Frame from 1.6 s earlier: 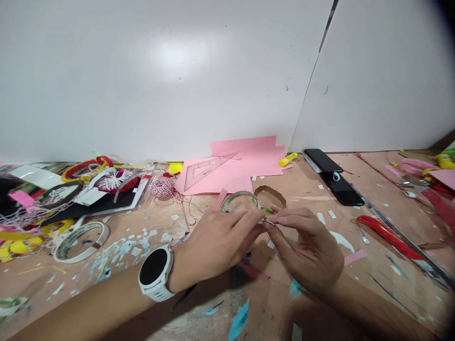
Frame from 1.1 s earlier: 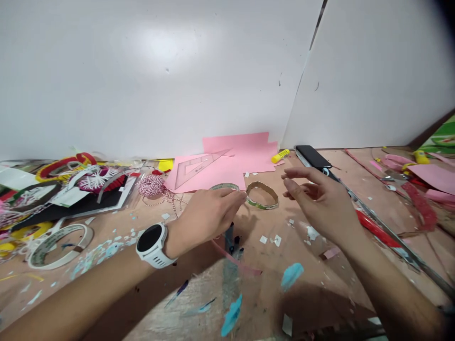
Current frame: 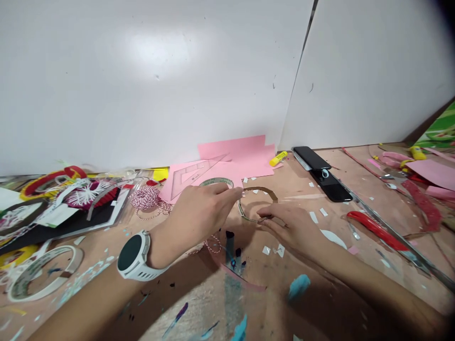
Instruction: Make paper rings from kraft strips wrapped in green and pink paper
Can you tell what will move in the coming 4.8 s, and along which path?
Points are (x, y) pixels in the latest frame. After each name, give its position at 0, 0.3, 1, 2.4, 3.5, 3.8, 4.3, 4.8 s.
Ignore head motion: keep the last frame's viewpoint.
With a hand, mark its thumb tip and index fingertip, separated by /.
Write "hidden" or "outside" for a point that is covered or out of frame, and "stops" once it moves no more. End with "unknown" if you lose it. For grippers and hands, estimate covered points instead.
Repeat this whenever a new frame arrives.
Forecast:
white double-sided tape roll: (217, 186) (213, 181) (222, 200) hidden (221, 218) (224, 222) (233, 224) (235, 226)
green-printed kraft cardboard ring: (258, 205) (259, 207) (261, 201) (262, 207) (263, 199) (266, 207) (264, 221) (258, 213)
left hand: (236, 199)/(241, 196) (232, 194)/(238, 191) (233, 221)/(247, 220) (242, 212)/(248, 211) (235, 193)/(239, 186) (238, 208)/(246, 208) (244, 224)/(254, 232) (246, 225)/(255, 231)
right hand: (266, 221)/(258, 219) (266, 224)/(258, 222) (270, 215)/(262, 199) (267, 216)/(262, 205) (275, 207)/(270, 201) (273, 211)/(267, 203) (262, 225)/(260, 218) (261, 227)/(255, 219)

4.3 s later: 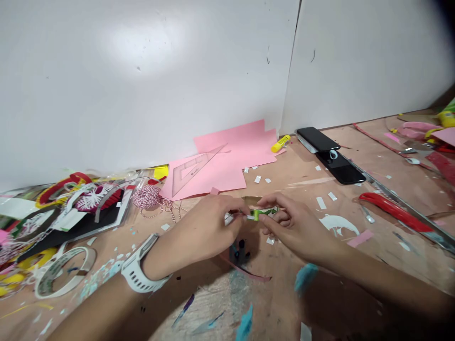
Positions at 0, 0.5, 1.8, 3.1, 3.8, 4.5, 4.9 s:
green-printed kraft cardboard ring: (262, 212) (255, 205) (256, 206) (255, 208) (257, 207) (261, 203) (265, 204)
left hand: (240, 217)/(252, 224) (243, 218)/(254, 223) (245, 218)/(254, 221) (246, 216)/(253, 222) (247, 218)/(251, 219) (246, 233)/(261, 228) (238, 243)/(264, 227)
right hand: (260, 216)/(258, 209) (260, 218)/(253, 211) (259, 221)/(252, 209) (255, 221)/(250, 211) (258, 219)/(260, 210) (266, 213)/(274, 208) (270, 212)/(274, 207)

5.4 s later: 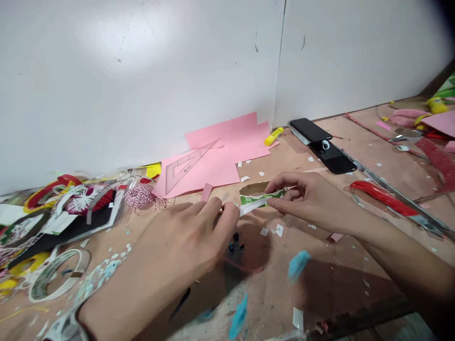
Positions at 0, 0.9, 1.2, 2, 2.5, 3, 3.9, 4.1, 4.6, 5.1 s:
white double-sided tape roll: (225, 207) (206, 202) (206, 202) (209, 205) (213, 209) hidden hidden hidden hidden (217, 215)
green-printed kraft cardboard ring: (261, 194) (255, 197) (256, 199) (258, 203) (261, 206) (265, 209) (268, 211) (265, 207) (260, 206) (260, 215)
left hand: (212, 220)/(224, 222) (231, 221)/(223, 215) (221, 220)/(233, 206) (224, 224)/(231, 211) (228, 231)/(225, 217) (232, 231)/(226, 210) (228, 223)/(225, 210) (225, 222)/(226, 205) (222, 219)/(225, 202) (223, 227)/(233, 218)

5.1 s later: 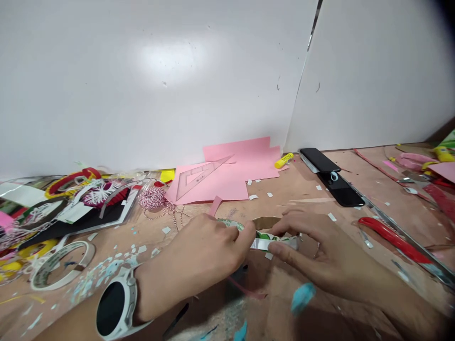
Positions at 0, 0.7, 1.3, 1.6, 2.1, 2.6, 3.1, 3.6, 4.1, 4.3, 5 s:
white double-sided tape roll: (230, 227) (243, 226) (241, 220) hidden hidden hidden hidden hidden hidden hidden hidden
green-printed kraft cardboard ring: (274, 234) (278, 233) (282, 235) (281, 235) (282, 239) (283, 242) (287, 245) (288, 248) (289, 251) (285, 252) (283, 249)
left hand: (235, 240)/(246, 233) (258, 250)/(248, 239) (258, 247)/(253, 234) (257, 241)/(246, 232) (251, 236)/(243, 232) (247, 236)/(243, 236) (264, 263)/(251, 240) (260, 260)/(255, 241) (258, 264)/(261, 248) (255, 263)/(250, 255) (258, 253)/(245, 250)
right hand: (271, 249)/(269, 237) (272, 245)/(274, 248) (277, 249)/(281, 248) (281, 250)/(283, 247) (284, 254)/(289, 249) (294, 254)/(294, 251) (301, 251)/(299, 252) (307, 251)/(300, 253) (305, 250)/(300, 259) (297, 249)/(288, 250) unknown

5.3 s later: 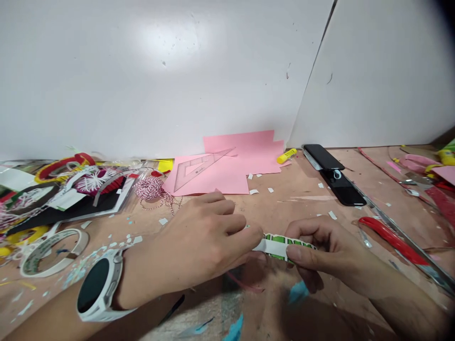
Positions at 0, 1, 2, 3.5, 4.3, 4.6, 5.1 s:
white double-sided tape roll: hidden (271, 186) (298, 208) (297, 199) (295, 197) stops
green-printed kraft cardboard ring: (288, 249) (265, 223) (274, 248) (283, 258) (283, 258) (283, 260) (272, 258)
left hand: (261, 249)/(249, 239) (269, 222)/(273, 228) (291, 243)/(289, 241) (292, 266)/(297, 248) (287, 252)/(291, 257) (289, 251)/(291, 258) (277, 241)/(283, 252)
right hand: (286, 252)/(290, 262) (266, 249)/(262, 238) (287, 201)/(282, 196) (302, 195)/(288, 183) (298, 190)/(288, 180) (299, 190)/(288, 180) (304, 196)/(288, 178)

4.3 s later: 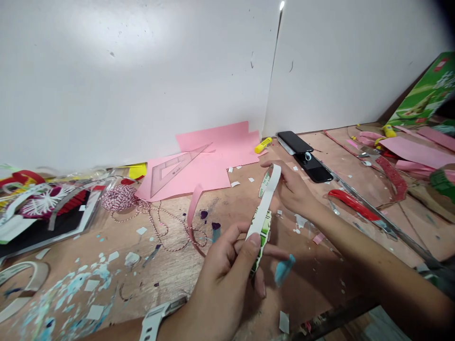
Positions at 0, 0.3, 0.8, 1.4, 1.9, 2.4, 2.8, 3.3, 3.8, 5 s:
white double-sided tape roll: (270, 182) (269, 183) (269, 183) (273, 180) (297, 165) (319, 171) (321, 181) (320, 188) (293, 157) (278, 167)
green-printed kraft cardboard ring: (259, 240) (259, 241) (251, 242) (273, 251) (271, 247) (261, 230) (252, 220) (245, 213) (267, 242) (272, 256)
left hand: (262, 233)/(268, 237) (261, 232)/(267, 238) (253, 225)/(261, 234) (281, 260)/(285, 260) (278, 259)/(281, 253) (269, 236)/(273, 232) (259, 225)/(262, 220) (252, 220)/(257, 215) (274, 249)/(281, 240) (278, 259)/(283, 244)
right hand: (271, 175)/(262, 167) (272, 174)/(262, 167) (278, 179)/(263, 165) (277, 170)/(266, 158) (302, 154)/(292, 139) (319, 153)/(314, 134) (326, 156)/(295, 139) (323, 171)/(307, 131) (310, 143)/(290, 129) (289, 158)/(275, 149)

